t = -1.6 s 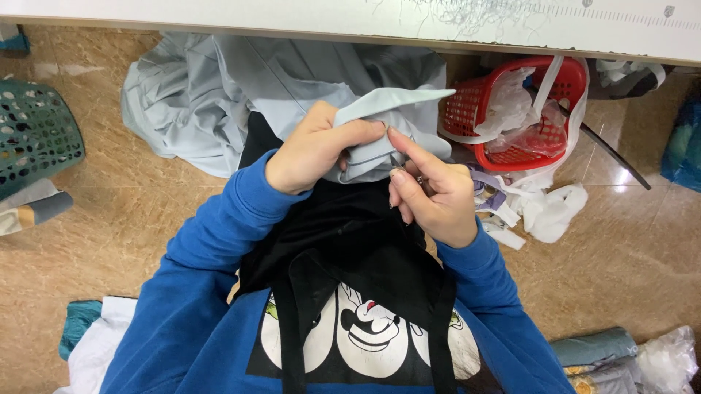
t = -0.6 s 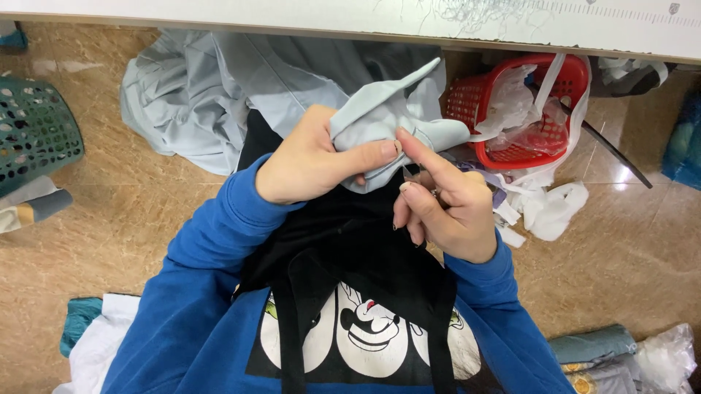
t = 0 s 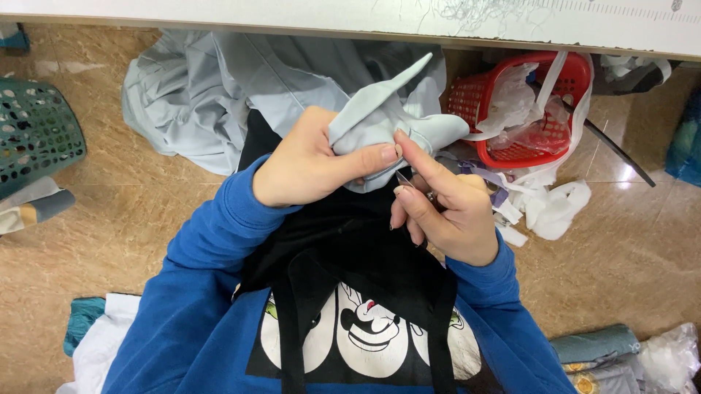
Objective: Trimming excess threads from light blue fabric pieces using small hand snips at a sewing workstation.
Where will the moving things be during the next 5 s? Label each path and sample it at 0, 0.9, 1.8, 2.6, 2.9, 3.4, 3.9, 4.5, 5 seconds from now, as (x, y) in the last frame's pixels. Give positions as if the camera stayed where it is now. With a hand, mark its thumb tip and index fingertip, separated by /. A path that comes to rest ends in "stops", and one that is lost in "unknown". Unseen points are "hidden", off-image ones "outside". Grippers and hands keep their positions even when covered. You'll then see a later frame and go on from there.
light blue fabric garment: (301, 88) (301, 88) (303, 82) (289, 82) (292, 69) (296, 74) (294, 78) (294, 75) (289, 78)
small metal thread snips: (418, 189) (417, 189) (440, 175) (578, 6) (594, 8) (426, 154) (424, 156) (443, 165) (444, 149)
left hand: (395, 153)/(377, 173) (395, 154)/(378, 173) (394, 138)/(385, 155) (408, 134)/(398, 137) (366, 106)/(378, 122) (376, 135)/(376, 141) (374, 144)/(372, 144) (366, 148)/(375, 151) (378, 120)/(394, 115)
right hand: (402, 189)/(395, 138) (394, 185)/(393, 136) (411, 145)/(412, 165) outside outside (412, 152)/(400, 105) (406, 154)/(394, 109) (401, 128)/(402, 129) (407, 140)/(409, 152)

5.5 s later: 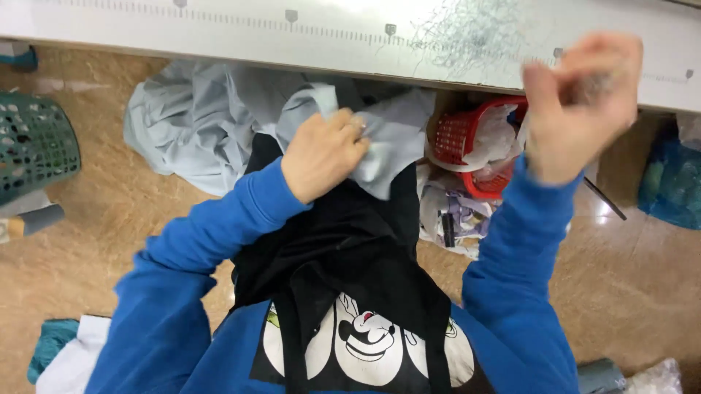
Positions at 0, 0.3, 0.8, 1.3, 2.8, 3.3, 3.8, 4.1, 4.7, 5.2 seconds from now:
small metal thread snips: (589, 88) (569, 74) (419, 198) (415, 198) (406, 200) (404, 197) (417, 200) (403, 199) (405, 197) (409, 208)
left hand: (341, 137)/(344, 155) (367, 163)/(345, 172) (393, 129)/(374, 171) (389, 125)/(371, 174) (391, 126)/(367, 177) (394, 126)/(369, 177) (391, 123)/(370, 177) (385, 126)/(380, 175) (384, 126)/(375, 175) (385, 130)/(354, 175)
right hand: (534, 66)/(547, 78) (540, 67)/(559, 20) (409, 197)/(401, 160) (403, 197)/(396, 158) (392, 197)/(393, 148) (391, 194)/(393, 146) (399, 193)/(400, 152) (391, 198)/(386, 156) (394, 193)/(389, 153) (396, 176)/(393, 171)

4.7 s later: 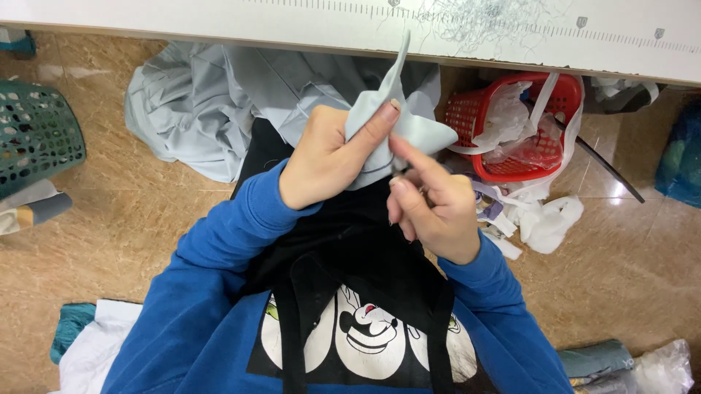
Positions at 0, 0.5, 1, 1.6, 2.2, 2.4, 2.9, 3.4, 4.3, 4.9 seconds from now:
small metal thread snips: (412, 184) (416, 196) (451, 180) (601, 38) (583, 23) (587, 8) (434, 169) (431, 171) (428, 171) (407, 174)
left hand: (389, 107)/(380, 161) (390, 111)/(357, 161) (398, 150)/(375, 172) (390, 144)/(394, 148) (390, 137)/(398, 150) (387, 146)/(398, 152) (386, 147)/(390, 161) (384, 148)/(390, 162) (384, 151)/(386, 164) (398, 146)/(385, 166)
right hand: (400, 180)/(394, 137) (402, 162)/(398, 156) (422, 169)/(421, 176) (587, 6)/(583, 9) (579, 8)/outside (552, 3)/(569, 1) (416, 168)/(407, 111) (412, 172)/(406, 112) (411, 168)/(407, 113) (407, 158)/(403, 144)

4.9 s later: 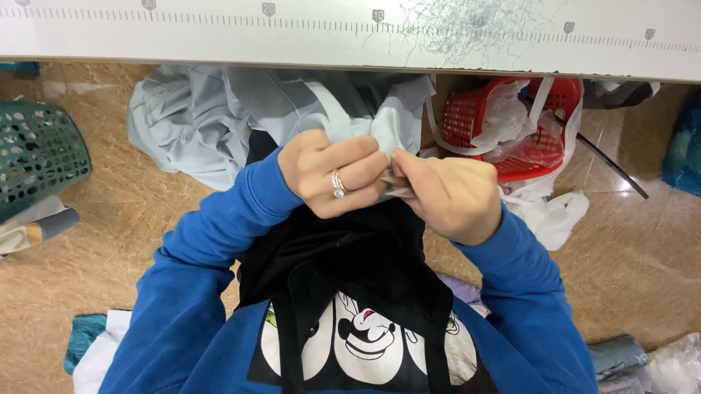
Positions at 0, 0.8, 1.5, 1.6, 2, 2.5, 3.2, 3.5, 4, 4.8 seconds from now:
light blue fabric garment: (298, 109) (297, 109) (277, 105) (284, 108) (290, 112) (267, 120) (257, 122) (257, 125) (269, 133) (275, 127)
small metal thread snips: (399, 185) (448, 156) (643, 121) (557, 34) (576, 50) (382, 189) (374, 187) (386, 188) (359, 204) (403, 164)
left hand: (384, 161)/(374, 179) (376, 158)/(377, 173) (316, 128)/(329, 134) (298, 152)/(295, 157) (323, 133)/(348, 135) (299, 144)/(324, 117) (301, 149)/(330, 125) (298, 149)/(339, 144) (331, 171)/(328, 147) (334, 169)/(337, 170)
right hand: (397, 169)/(393, 155) (413, 148)/(418, 157) (630, 88)/(629, 66) (536, 11)/(543, 1) (535, 58)/(538, 7) (363, 186)/(357, 142) (361, 183)/(354, 141) (363, 182)/(363, 140) (358, 164)/(350, 153) (375, 175)/(382, 160)

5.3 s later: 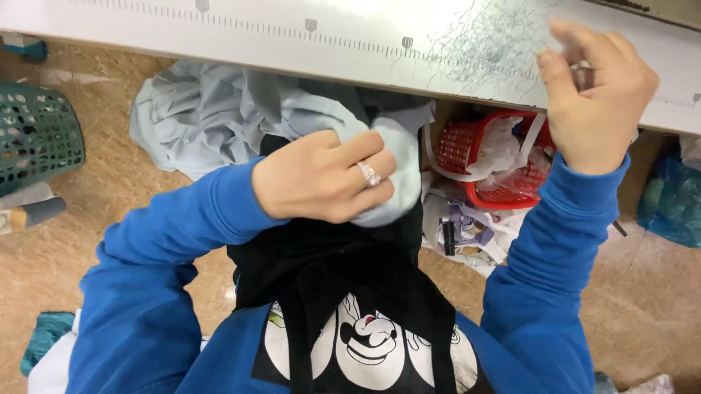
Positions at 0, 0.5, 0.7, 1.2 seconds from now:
small metal thread snips: (579, 74) (454, 184) (420, 193) (413, 193)
left hand: (394, 175)/(363, 178) (371, 165)/(361, 172) (367, 171)/(371, 175) (365, 172)/(372, 176)
right hand: (547, 48)/(558, 22) (438, 169)/(429, 127) (401, 193)/(388, 145) (393, 195)/(379, 145)

